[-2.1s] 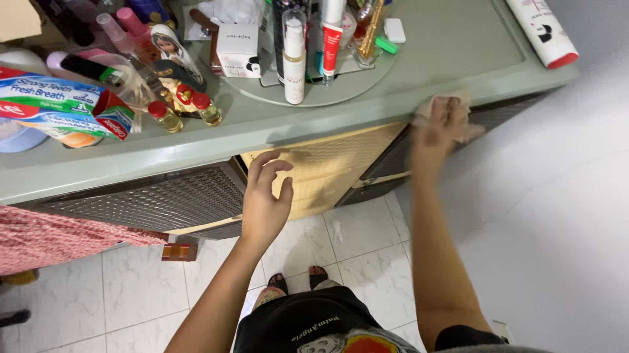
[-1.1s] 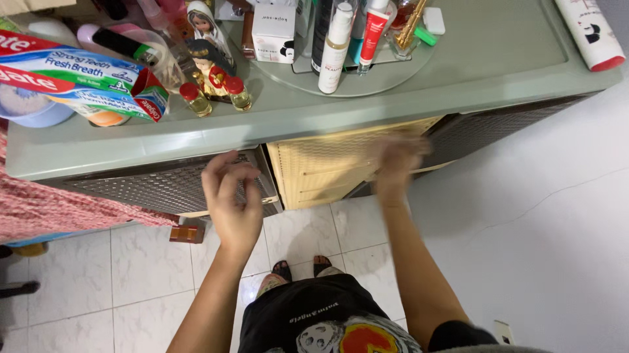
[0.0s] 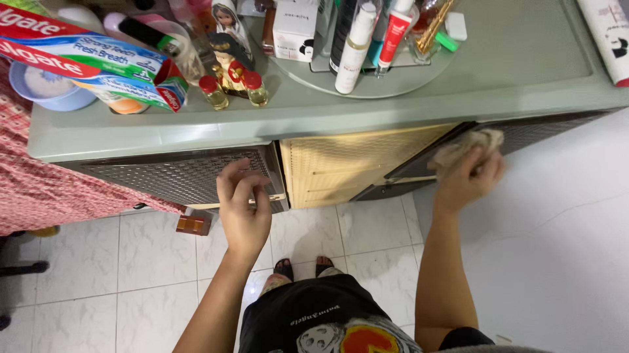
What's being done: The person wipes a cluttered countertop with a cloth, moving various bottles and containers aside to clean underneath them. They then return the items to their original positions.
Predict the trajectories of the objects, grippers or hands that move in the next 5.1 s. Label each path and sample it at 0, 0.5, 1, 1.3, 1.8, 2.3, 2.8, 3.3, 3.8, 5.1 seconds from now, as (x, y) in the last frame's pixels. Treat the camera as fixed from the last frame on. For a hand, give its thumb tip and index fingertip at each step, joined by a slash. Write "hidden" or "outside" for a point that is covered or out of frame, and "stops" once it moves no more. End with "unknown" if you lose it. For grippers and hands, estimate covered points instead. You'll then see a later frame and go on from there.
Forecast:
beige cloth: (466, 149) (307, 131) (169, 143) (261, 138) (369, 144) (429, 111) (472, 140) (527, 146) (437, 130) (480, 160)
left hand: (258, 186)/(262, 183) (214, 203)/(214, 191) (140, 231)/(122, 211) (187, 210)/(169, 182) (226, 203)/(223, 170) (251, 190)/(255, 167) (276, 196)/(282, 177) (353, 180)/(363, 162) (392, 163)/(406, 151) (404, 159)/(415, 150)
right hand: (461, 140)/(475, 130) (285, 142)/(296, 118) (169, 171)/(149, 150) (265, 163)/(249, 147) (352, 158)/(362, 142) (407, 126)/(411, 108) (479, 127)/(502, 119) (552, 133)/(559, 127) (423, 143)/(427, 130) (502, 154)/(511, 142)

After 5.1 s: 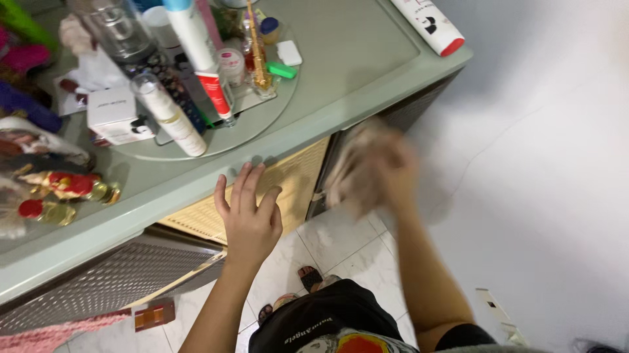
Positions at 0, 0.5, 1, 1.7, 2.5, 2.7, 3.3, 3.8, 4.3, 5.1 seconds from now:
beige cloth: (356, 167) (326, 129) (269, 207) (231, 192) (236, 214) (221, 193) (141, 288) (134, 231) (4, 299) (148, 249)
left hand: (273, 202)/(277, 191) (231, 227)/(235, 214) (166, 269)/(165, 256) (119, 313)/(118, 301) outside/(55, 342) outside/(54, 341) outside/(45, 342) outside/(33, 350) outside (98, 340)/(92, 322)
right hand: (370, 156)/(374, 141) (323, 128)/(329, 107) (305, 194)/(299, 187) (218, 197)/(225, 187) (251, 203)/(253, 191) (223, 174)/(222, 153) (154, 292)/(149, 280) (143, 241)/(122, 223) (34, 316)/outside (144, 257)/(131, 248)

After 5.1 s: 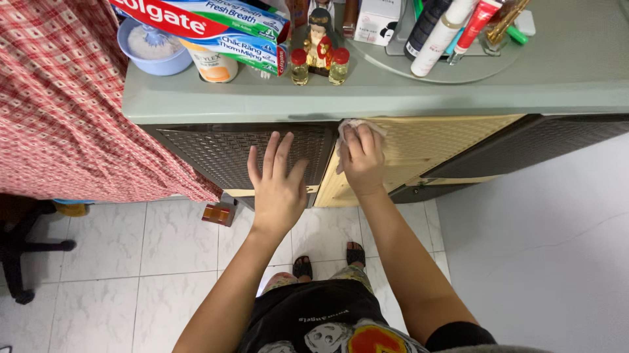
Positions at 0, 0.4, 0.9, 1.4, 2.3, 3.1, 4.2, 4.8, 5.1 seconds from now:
beige cloth: (356, 132) (348, 148) (335, 129) (344, 208) (419, 143) (529, 62) (526, 79) (542, 78) (543, 69)
left hand: (298, 179)/(304, 162) (298, 184)/(302, 169) (286, 188)/(292, 175) (292, 188)/(297, 175) (358, 150)/(367, 133) (541, 105)/(545, 84) (542, 92)/(533, 75) (556, 80)/(553, 62) (574, 82)/(568, 55)
right hand: (345, 138)/(348, 124) (343, 156)/(341, 148) (330, 141)/(329, 128) (346, 193)/(344, 180) (434, 141)/(443, 117) outside outside outside outside

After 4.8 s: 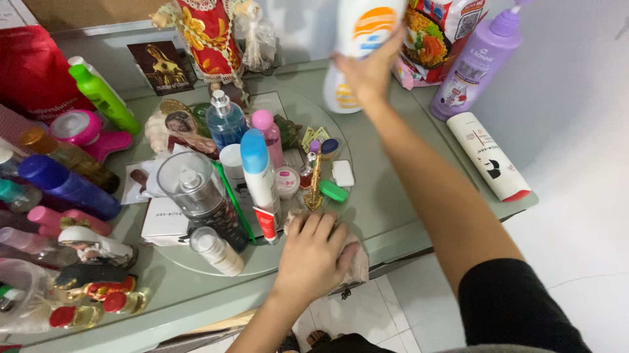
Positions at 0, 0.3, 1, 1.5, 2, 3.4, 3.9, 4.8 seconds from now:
beige cloth: (339, 250) (334, 242) (313, 232) (310, 227) (304, 229) (305, 229) (307, 230) (330, 244)
white and orange baby powder bottle: (362, 51) (392, 50) (390, 40) stops
purple pump bottle: (476, 71) (476, 71) (470, 67) (470, 57) (354, 72) (347, 53) stops
white bottle with red cap: (488, 157) (488, 157) (488, 157) (488, 157) (488, 157) hidden (483, 149) outside
left hand: (354, 248)/(344, 229) (368, 249)/(354, 221) (404, 253)/(389, 212) (393, 260)/(375, 219) (387, 266)/(369, 231) (393, 264)/(374, 224) (393, 269)/(376, 230) (335, 277)/(334, 238)
right hand: (336, 56)/(400, 22) (364, 57)/(430, 26) (457, 65)/(528, 43) (453, 61)/(512, 25) (343, 79)/(372, 31) (415, 128)/(422, 99) (464, 152)/(492, 110) outside

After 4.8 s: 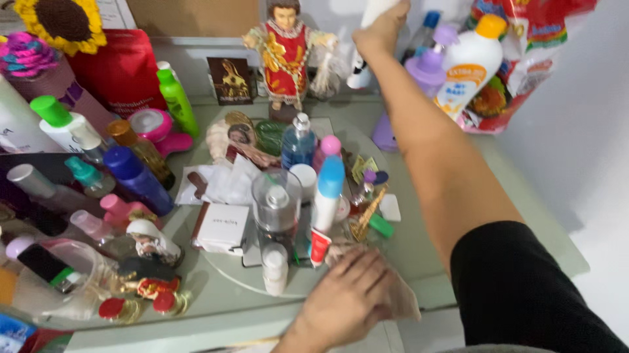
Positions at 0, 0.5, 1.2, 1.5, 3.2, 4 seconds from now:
white bottle with red cap: (371, 39) (384, 46) (385, 51) (374, 77) stops
white lotion bottle with blue cap: (327, 198) (327, 198) (327, 198) (327, 198) hidden (427, 122)
left hand: (385, 315)/(389, 274) (383, 304)/(385, 271) (387, 310)/(386, 273) (386, 315)/(388, 275) (417, 319)/(410, 276) (417, 311)/(410, 268)
right hand: (357, 29)/(396, 2) (379, 42)/(407, 21) (389, 39)/(428, 6) (379, 34)/(413, 5) unknown

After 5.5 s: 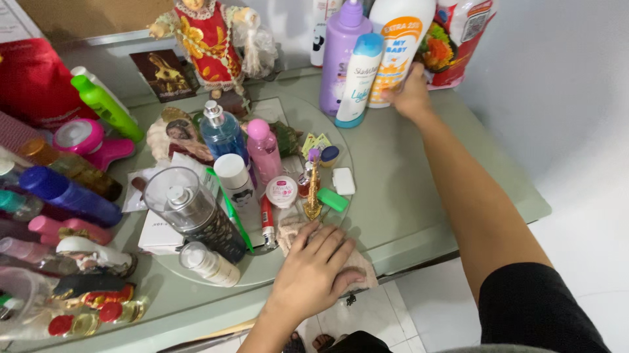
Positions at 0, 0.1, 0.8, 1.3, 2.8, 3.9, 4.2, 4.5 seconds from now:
beige cloth: (329, 250) (333, 253) (342, 257) (332, 257) stops
dark spray bottle with clear cap: (195, 214) (195, 214) (195, 214) (195, 210) (388, 80) (387, 69) stops
slim white pump bottle: (209, 265) (209, 265) (209, 265) (202, 278) (373, 196) (359, 140) (284, 205) (284, 205)
left hand: (362, 278)/(350, 242) (360, 280)/(349, 245) (303, 296)/(303, 267) (223, 302)/(167, 289) (376, 211)/(359, 185) (302, 239)/(289, 222) (244, 220)/(224, 208) (232, 194)/(188, 177)
right hand: (383, 95)/(407, 68) (383, 92)/(406, 66) (285, 181)/(272, 148) (184, 254)/(167, 178) (387, 66)/(420, 23) (365, 128)/(371, 112) (373, 120)/(385, 103) (229, 152)/(208, 101)

